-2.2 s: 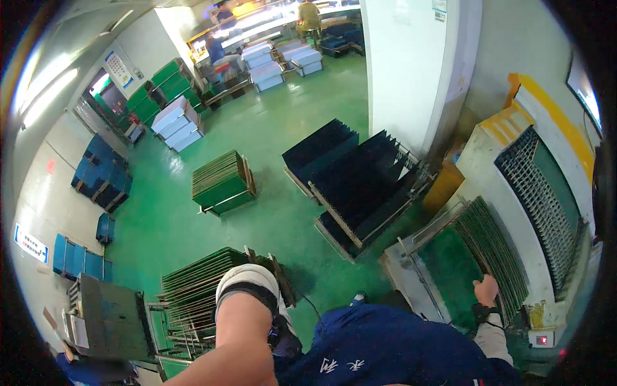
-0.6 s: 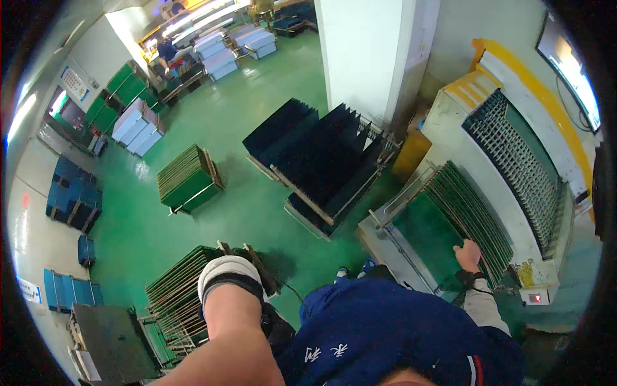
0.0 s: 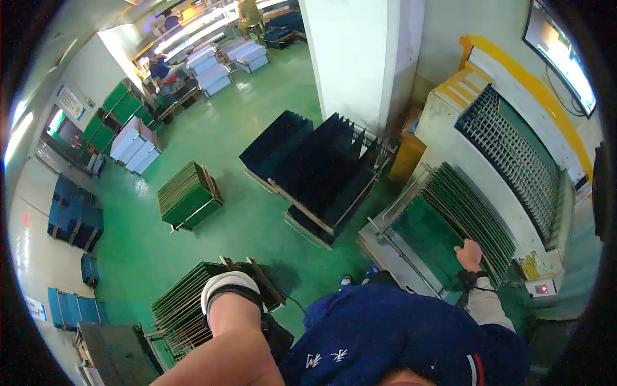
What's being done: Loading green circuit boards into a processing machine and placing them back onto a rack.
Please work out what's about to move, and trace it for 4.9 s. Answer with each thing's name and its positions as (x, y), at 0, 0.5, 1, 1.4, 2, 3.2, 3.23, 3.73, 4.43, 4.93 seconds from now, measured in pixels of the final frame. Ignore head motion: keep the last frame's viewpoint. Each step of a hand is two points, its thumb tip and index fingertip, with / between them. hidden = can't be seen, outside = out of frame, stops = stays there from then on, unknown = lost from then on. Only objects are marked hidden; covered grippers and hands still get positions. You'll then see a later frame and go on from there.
green circuit board: (430, 237) (433, 241) (428, 240) (429, 240) (431, 241) (430, 239) (429, 239) (430, 241) (532, 176) (529, 174)
right hand: (456, 250)/(465, 247) (457, 251)/(466, 247) (457, 250)/(465, 247) (458, 250)/(466, 247) (460, 249)/(468, 245) (456, 251)/(464, 246) (456, 252)/(463, 247) (455, 260)/(460, 254) (554, 227)/(552, 223) (524, 199)/(522, 200)

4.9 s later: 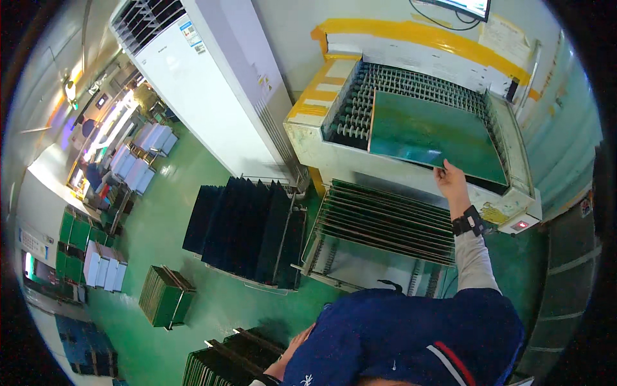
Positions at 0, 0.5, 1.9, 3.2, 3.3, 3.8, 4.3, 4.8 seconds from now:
green circuit board: (434, 135) (430, 109) (391, 123) stops
right hand: (446, 159)/(445, 160) (435, 138)/(429, 142) (405, 208)/(402, 208) (399, 261)/(398, 250) (399, 262)/(398, 250) (400, 261)/(399, 246) stops

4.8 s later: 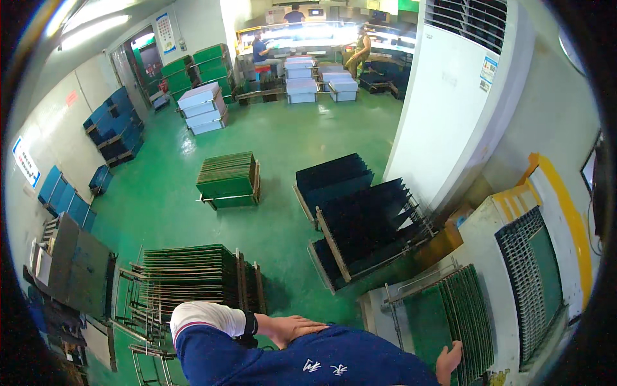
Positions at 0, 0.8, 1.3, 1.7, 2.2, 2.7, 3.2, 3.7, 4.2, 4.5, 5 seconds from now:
left hand: (291, 353)/(326, 327) (286, 353)/(322, 327) (287, 357)/(326, 334) (293, 357)/(330, 334) (286, 359)/(331, 335) (288, 360)/(329, 336) (285, 364)/(331, 339) (285, 361)/(330, 335) (286, 362)/(337, 339) (285, 363)/(335, 338) unknown

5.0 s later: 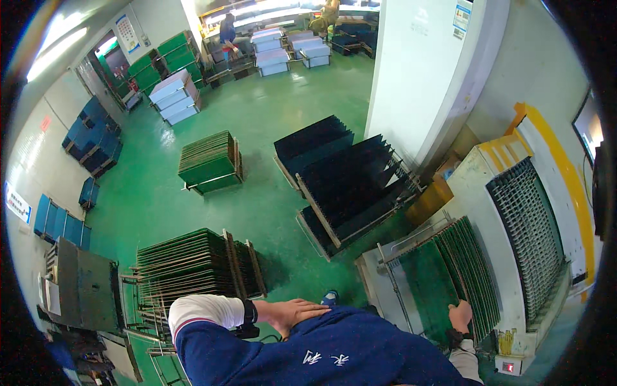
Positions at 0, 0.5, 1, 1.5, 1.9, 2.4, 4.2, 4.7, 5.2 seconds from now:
green circuit board: (430, 288) (430, 287) (428, 288) (452, 285) (533, 257) (547, 255) (545, 230) (545, 225) (545, 225)
right hand: (451, 308)/(457, 307) (451, 308)/(457, 304) (447, 310)/(453, 307) (470, 314)/(478, 311) (539, 312)/(542, 305) (530, 282)/(530, 281) (525, 243)/(528, 239) (483, 290)/(484, 285) (446, 315)/(459, 300)

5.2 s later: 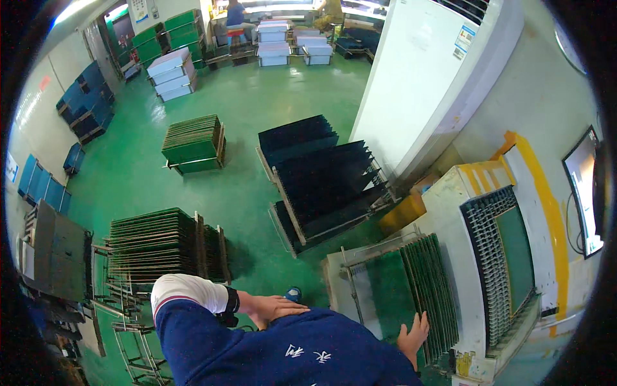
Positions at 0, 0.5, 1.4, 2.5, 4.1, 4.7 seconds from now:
green circuit board: (390, 294) (390, 294) (394, 297) (405, 298) (492, 271) (494, 272)
left hand: (271, 336)/(307, 311) (257, 331)/(297, 308) (245, 326)/(284, 301) (253, 333)/(294, 309) unknown
right hand: (403, 328)/(418, 315) (400, 328)/(414, 316) (408, 314)/(415, 315) (429, 317)/(437, 313) (473, 292)/(465, 289) (474, 291)/(467, 288)

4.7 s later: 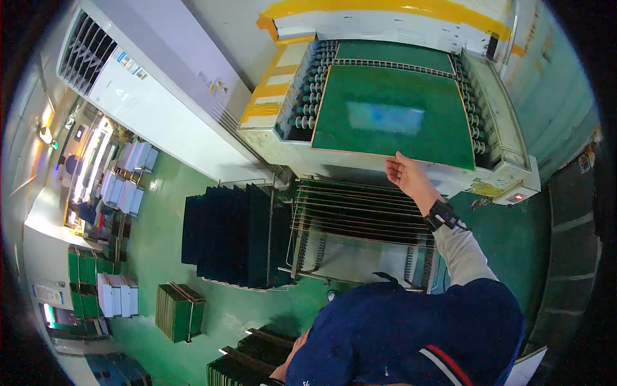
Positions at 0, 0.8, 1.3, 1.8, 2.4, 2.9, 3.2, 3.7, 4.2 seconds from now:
right hand: (399, 153)/(390, 160) (351, 259)/(353, 236) (366, 267)/(361, 249) (378, 267)/(368, 249) (378, 269)/(368, 251) (374, 269)/(369, 251) (373, 273)/(367, 257) (367, 262)/(366, 251) (376, 244)/(380, 234)

